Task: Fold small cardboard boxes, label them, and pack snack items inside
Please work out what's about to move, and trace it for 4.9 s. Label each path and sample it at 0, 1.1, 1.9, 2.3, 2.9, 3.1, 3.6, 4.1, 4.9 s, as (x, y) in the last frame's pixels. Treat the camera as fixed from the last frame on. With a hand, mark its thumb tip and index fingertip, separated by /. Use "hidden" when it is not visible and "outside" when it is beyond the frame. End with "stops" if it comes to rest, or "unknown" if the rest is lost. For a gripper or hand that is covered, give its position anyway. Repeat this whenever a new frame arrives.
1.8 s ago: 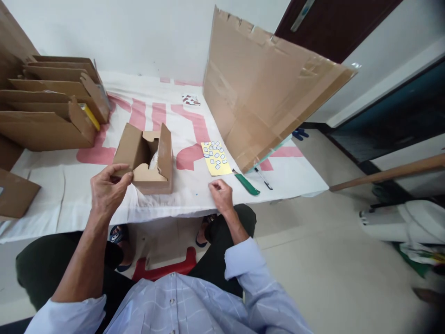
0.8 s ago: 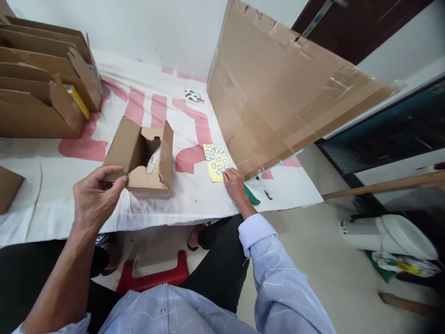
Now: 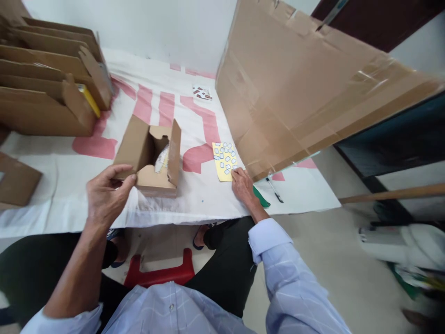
small brown cardboard box: (151, 158) (143, 196) (157, 200) (161, 202) (166, 203) stops
blue snack bag: (162, 159) (162, 159) (162, 159) (154, 210) (163, 196) (167, 171) (147, 107) (151, 111) (153, 113)
left hand: (136, 175)/(133, 168) (113, 188)/(114, 177) (112, 215)/(119, 182) (109, 229)/(102, 186) (128, 224)/(105, 175) (118, 212)/(98, 158) (43, 128)/(76, 117) (114, 139)/(112, 131) (130, 132)/(120, 128)

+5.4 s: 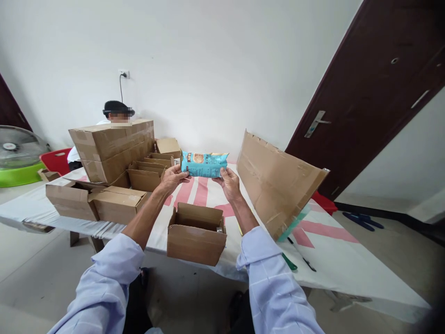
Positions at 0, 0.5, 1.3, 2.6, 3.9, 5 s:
small brown cardboard box: (196, 236) (196, 236) (196, 236) (184, 230) (191, 221) (182, 224)
blue snack bag: (204, 165) (209, 158) (189, 189) (148, 184) (167, 173) (167, 173)
left hand: (191, 174)/(187, 170) (192, 168)/(190, 163) (181, 199)/(175, 198) (159, 191)/(145, 187) (174, 177)/(172, 178) (164, 230)/(164, 219)
right hand: (222, 167)/(217, 168) (228, 163)/(223, 163) (196, 194)/(197, 193) (196, 204)/(189, 198) (209, 208)/(207, 212) (196, 243)/(205, 215)

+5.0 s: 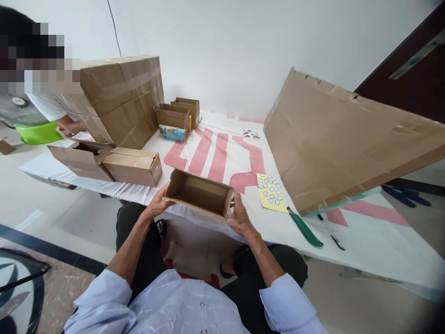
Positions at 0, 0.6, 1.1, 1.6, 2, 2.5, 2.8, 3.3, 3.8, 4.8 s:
small brown cardboard box: (200, 195) (175, 157) (160, 134) stops
small brown cardboard box: (132, 167) (132, 167) (136, 166) (134, 168) (162, 186) (185, 200) (190, 203) stops
green utility knife: (304, 228) (304, 228) (304, 228) (304, 228) (304, 228) (304, 228) (304, 228) (296, 220) (297, 220) (180, 184)
left hand: (180, 200)/(180, 188) (136, 192)/(132, 186) (122, 181)/(111, 171) unknown

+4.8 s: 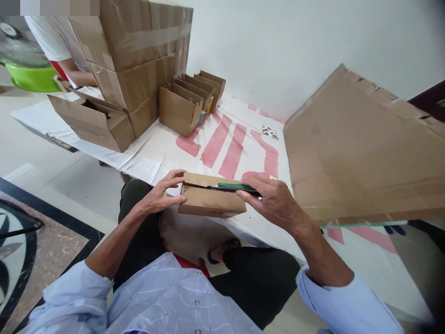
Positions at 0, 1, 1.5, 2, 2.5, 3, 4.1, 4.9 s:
small brown cardboard box: (211, 196) (214, 199) (215, 199) (215, 201) (217, 204) (217, 199) (230, 204) (230, 204)
green utility knife: (236, 187) (298, 196) (309, 239) stops
red snack bag: hidden hidden hidden (215, 202) (215, 202) (209, 199) (252, 172) (258, 137)
left hand: (186, 198)/(192, 182) (185, 198)/(191, 180) (193, 188)/(196, 178) (190, 212)/(199, 177) (191, 215)/(202, 180) (195, 209)/(195, 171) (220, 174)/(223, 142) (237, 132)/(228, 134)
right hand: (240, 189)/(238, 190) (294, 199)/(289, 195) (304, 242)/(307, 237) (283, 215)/(282, 210) (231, 203)/(234, 201) (223, 205)/(224, 201) (267, 183)/(257, 181) (275, 150)/(269, 139)

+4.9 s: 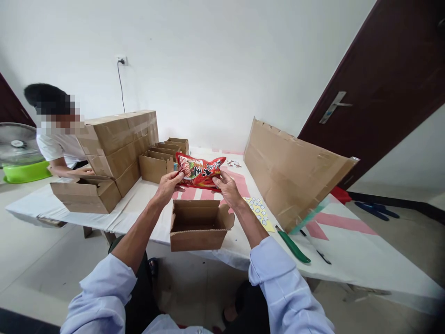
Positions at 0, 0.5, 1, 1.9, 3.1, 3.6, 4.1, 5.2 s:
small brown cardboard box: (200, 225) (200, 225) (200, 225) (200, 225) (196, 222) (204, 197) (168, 204) (170, 206)
red snack bag: (200, 173) (199, 185) (200, 168) (193, 177) (155, 175) stops
left hand: (185, 173)/(185, 175) (189, 185)/(189, 187) (190, 171)/(189, 172) (186, 186)/(183, 183) (157, 184)/(154, 179) (159, 194)/(159, 189) (153, 206)/(154, 206) (150, 199)/(145, 200)
right hand: (211, 177)/(212, 171) (207, 187)/(206, 185) (212, 170)/(209, 169) (204, 185)/(204, 177) (210, 236)/(211, 219) (216, 199)/(212, 199) (177, 221)/(191, 192) (188, 217)/(189, 206)

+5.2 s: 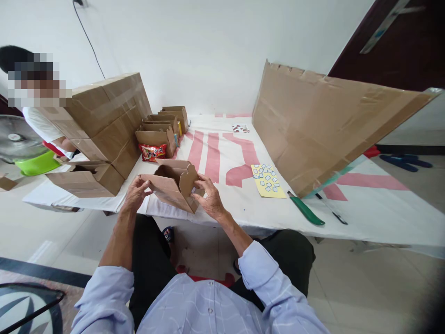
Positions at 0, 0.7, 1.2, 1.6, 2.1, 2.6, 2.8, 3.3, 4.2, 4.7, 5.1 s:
small brown cardboard box: (172, 186) (173, 185) (173, 184) (173, 184) (206, 183) (216, 187) (207, 184) (212, 189) (213, 191) stops
left hand: (150, 181)/(146, 182) (149, 180)/(145, 182) (149, 180)/(145, 182) (150, 180)/(146, 181) (183, 195)/(173, 179) (205, 209)/(191, 173) (204, 209)/(189, 173) (210, 211)/(199, 182) (212, 213)/(202, 187) stops
right hand: (192, 194)/(192, 183) (192, 189)/(190, 182) (191, 191)/(188, 184) (188, 195)/(189, 186) (223, 189)/(222, 180) (237, 190)/(233, 186) (237, 183)/(237, 183) (213, 189)/(210, 183) (214, 192)/(211, 193) stops

